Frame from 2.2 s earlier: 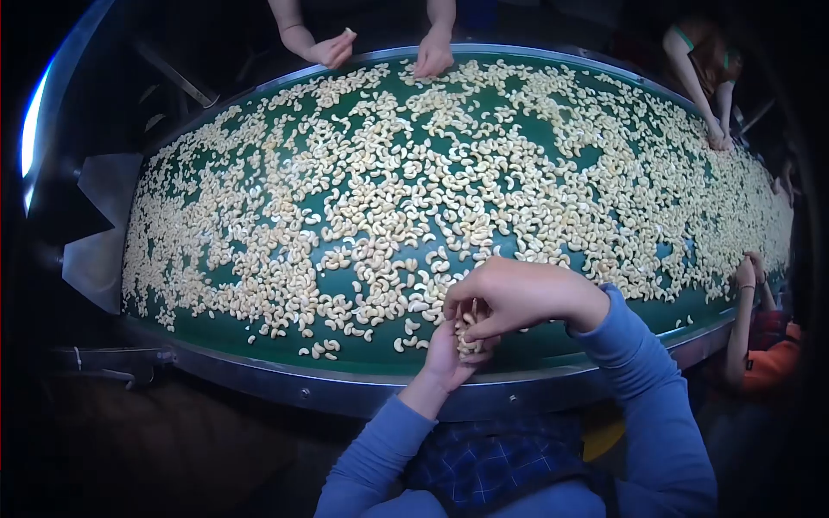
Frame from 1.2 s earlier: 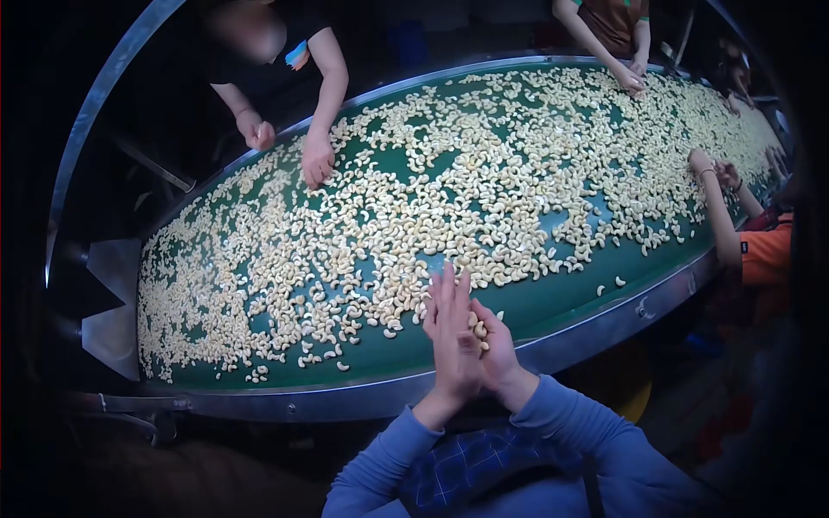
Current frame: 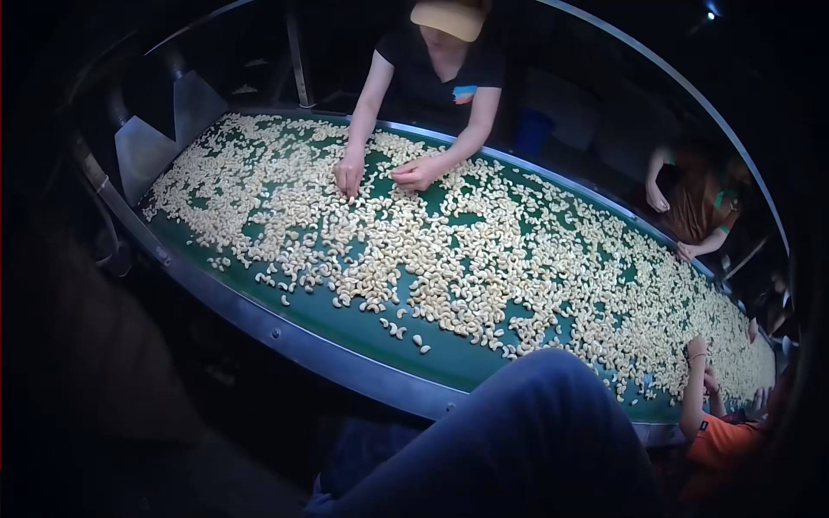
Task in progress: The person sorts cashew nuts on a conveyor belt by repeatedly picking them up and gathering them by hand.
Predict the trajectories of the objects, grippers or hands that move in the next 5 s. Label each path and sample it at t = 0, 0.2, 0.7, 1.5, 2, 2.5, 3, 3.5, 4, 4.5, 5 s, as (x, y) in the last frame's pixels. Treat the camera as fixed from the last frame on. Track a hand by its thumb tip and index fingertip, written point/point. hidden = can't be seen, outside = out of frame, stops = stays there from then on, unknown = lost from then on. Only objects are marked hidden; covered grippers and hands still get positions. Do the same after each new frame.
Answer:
right hand: (527, 360)/(526, 361) (534, 369)/(533, 369) (560, 372)/(559, 372) (588, 383)/(586, 383) (616, 385)/(614, 385) (634, 387)/(632, 386) (648, 390)/(646, 389) (672, 376)/(670, 373) (670, 357)/(665, 356) (669, 363)/(664, 370) (680, 368)/(676, 377)

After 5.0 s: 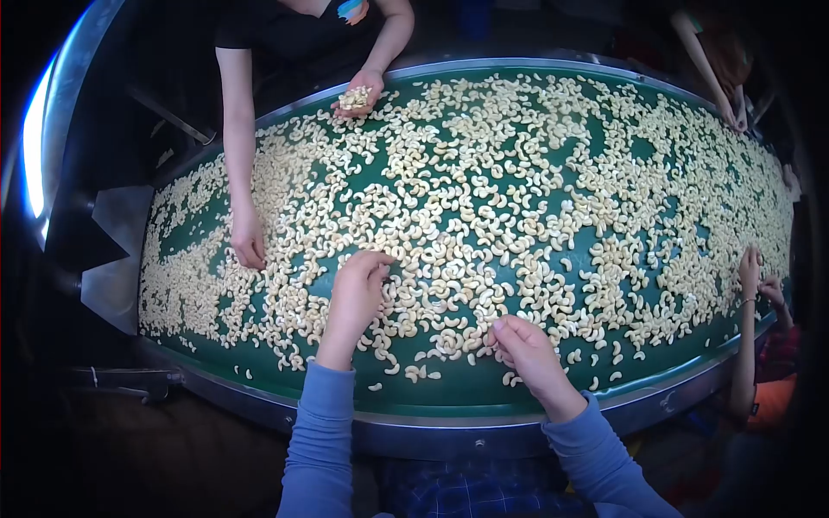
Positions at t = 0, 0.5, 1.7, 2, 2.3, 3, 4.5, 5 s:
left hand: (385, 271)/(386, 263) (418, 251)/(413, 245) (460, 252)/(449, 247) (463, 263)/(450, 259) (574, 267)/(581, 273) unknown
right hand: (498, 324)/(489, 346) (544, 323)/(534, 343) (636, 315)/(628, 332) (650, 314)/(640, 329) (665, 307)/(659, 319) (700, 287)/(703, 296) (739, 282)/(739, 288) (749, 282)/(748, 293)

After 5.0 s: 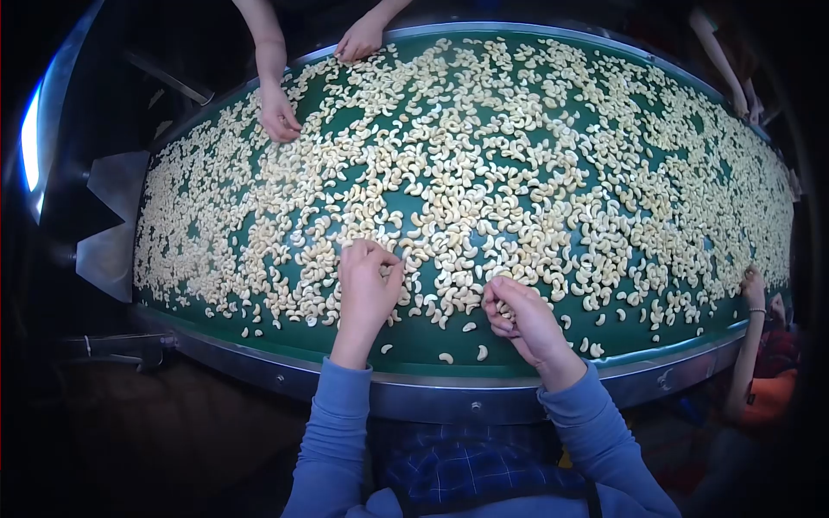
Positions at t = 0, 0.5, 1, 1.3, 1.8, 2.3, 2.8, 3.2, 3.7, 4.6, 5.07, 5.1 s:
handful of cashew nuts: (505, 311) (533, 331) (581, 324) (608, 324) (641, 314) (662, 318) (716, 279) (727, 276) (732, 278) (744, 280) (752, 282) (753, 282)
left hand: (397, 266)/(393, 264) (392, 320)/(386, 316) (391, 302)/(386, 296) (390, 308)/(380, 305) (315, 326)/(307, 320) (514, 312)/(506, 308) (667, 297)/(666, 257) (661, 243)/(661, 238) (662, 199)/(662, 192) (699, 205)/(697, 201) (712, 209)/(711, 206) (711, 209)/(710, 206)
right hand: (496, 281)/(489, 300) (519, 302)/(522, 325) (571, 295)/(571, 320) (598, 295)/(597, 318) (634, 287)/(632, 308) (657, 294)/(645, 312) (717, 252)/(720, 261) (726, 252)/(731, 261) (730, 257)/(733, 265) (742, 263)/(742, 266) (750, 264)/(750, 268) (751, 264)/(751, 268)

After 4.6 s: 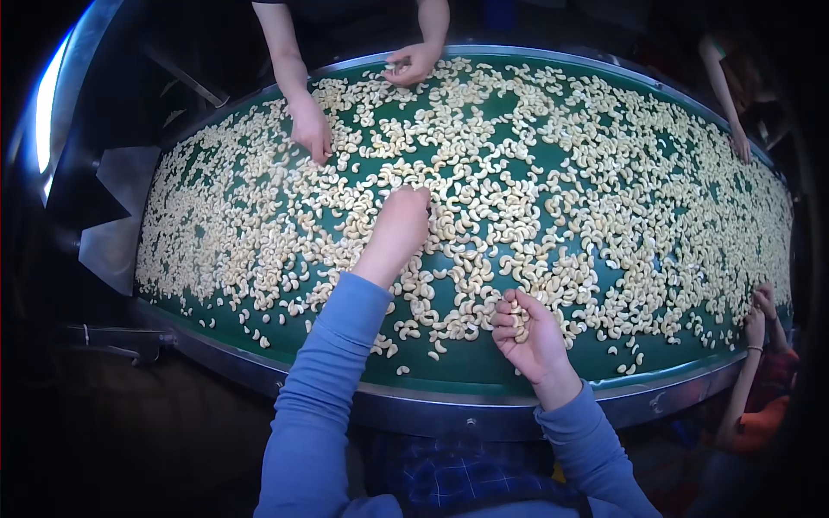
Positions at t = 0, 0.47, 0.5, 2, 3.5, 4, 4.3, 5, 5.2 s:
handful of cashew nuts: (519, 321) (557, 326) (561, 326) (717, 290) (711, 317) (734, 310) (735, 311) (747, 314) (753, 311)
left hand: (422, 213)/(423, 208) (450, 215)/(453, 211) (450, 215)/(453, 211) (651, 356)/(658, 322) (713, 304)/(710, 298) (702, 283)/(702, 278) (730, 294)/(726, 287) (713, 261)/(711, 259) (711, 262)/(710, 261)
right hand: (519, 293)/(511, 298) (557, 296)/(550, 302) (559, 296)/(552, 302) (723, 274)/(730, 271) (713, 298)/(709, 298) (732, 291)/(733, 295) (735, 291)/(734, 294) (746, 297)/(747, 303) (751, 294)/(753, 301)

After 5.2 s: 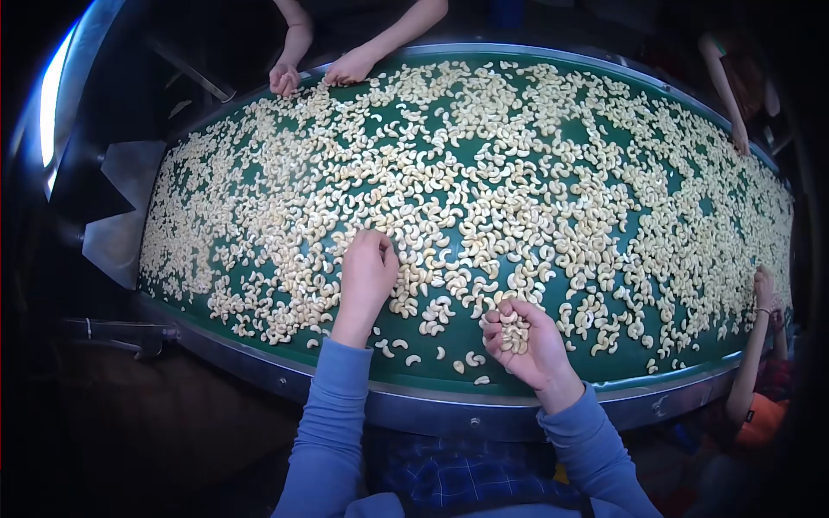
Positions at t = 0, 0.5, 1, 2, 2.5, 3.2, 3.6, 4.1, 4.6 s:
handful of cashew nuts: (514, 333) (562, 332) (601, 332) (662, 331) (687, 327) (711, 326) (721, 325) (734, 323) (745, 320)
left hand: (388, 245)/(385, 244) (395, 215)/(391, 211) (458, 226)/(453, 220) (496, 207)/(491, 198) (636, 274)/(638, 267) (636, 275)/(634, 268) (653, 288)/(653, 283) (653, 254)/(644, 253) (684, 252)/(676, 248)
right hand: (513, 300)/(509, 314) (563, 301)/(559, 313) (602, 303)/(593, 309) (662, 305)/(661, 311) (685, 302)/(686, 311) (710, 301)/(710, 310) (719, 301)/(720, 309) (733, 301)/(733, 307) (744, 300)/(744, 306)

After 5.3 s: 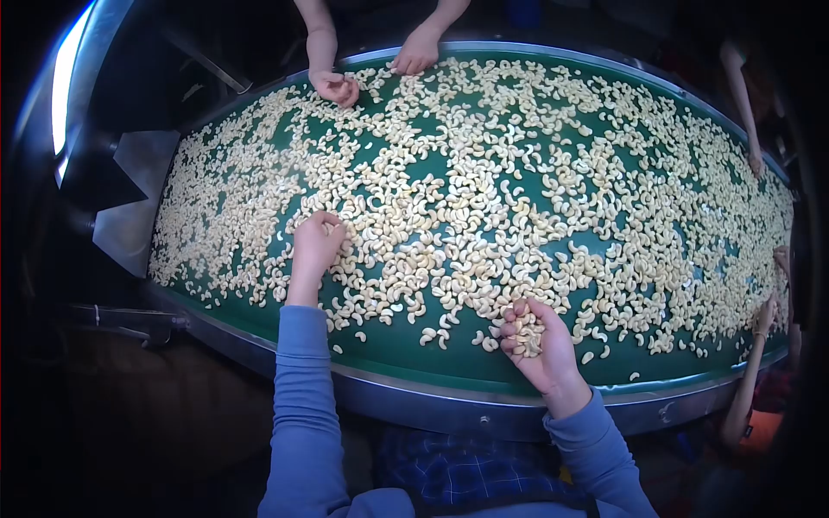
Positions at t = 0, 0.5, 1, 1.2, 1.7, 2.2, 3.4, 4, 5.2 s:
handful of cashew nuts: (527, 335) (575, 336) (610, 339) (622, 340) (655, 333) (678, 325) (742, 414) hidden hidden
left hand: (342, 228)/(339, 225) (410, 209)/(397, 205) (401, 222)/(393, 222) (407, 225)/(398, 226) (590, 263)/(616, 279) (699, 293)/(700, 286) (665, 267)/(664, 263) (740, 308)/(734, 308) (755, 287)/(751, 288)
right hand: (533, 301)/(521, 311) (578, 303)/(569, 315) (613, 307)/(607, 318) (625, 309)/(619, 319) (660, 303)/(657, 308) (687, 307)/(684, 295) (754, 394)/(749, 398) (741, 307)/(742, 304) (751, 294)/(750, 291)

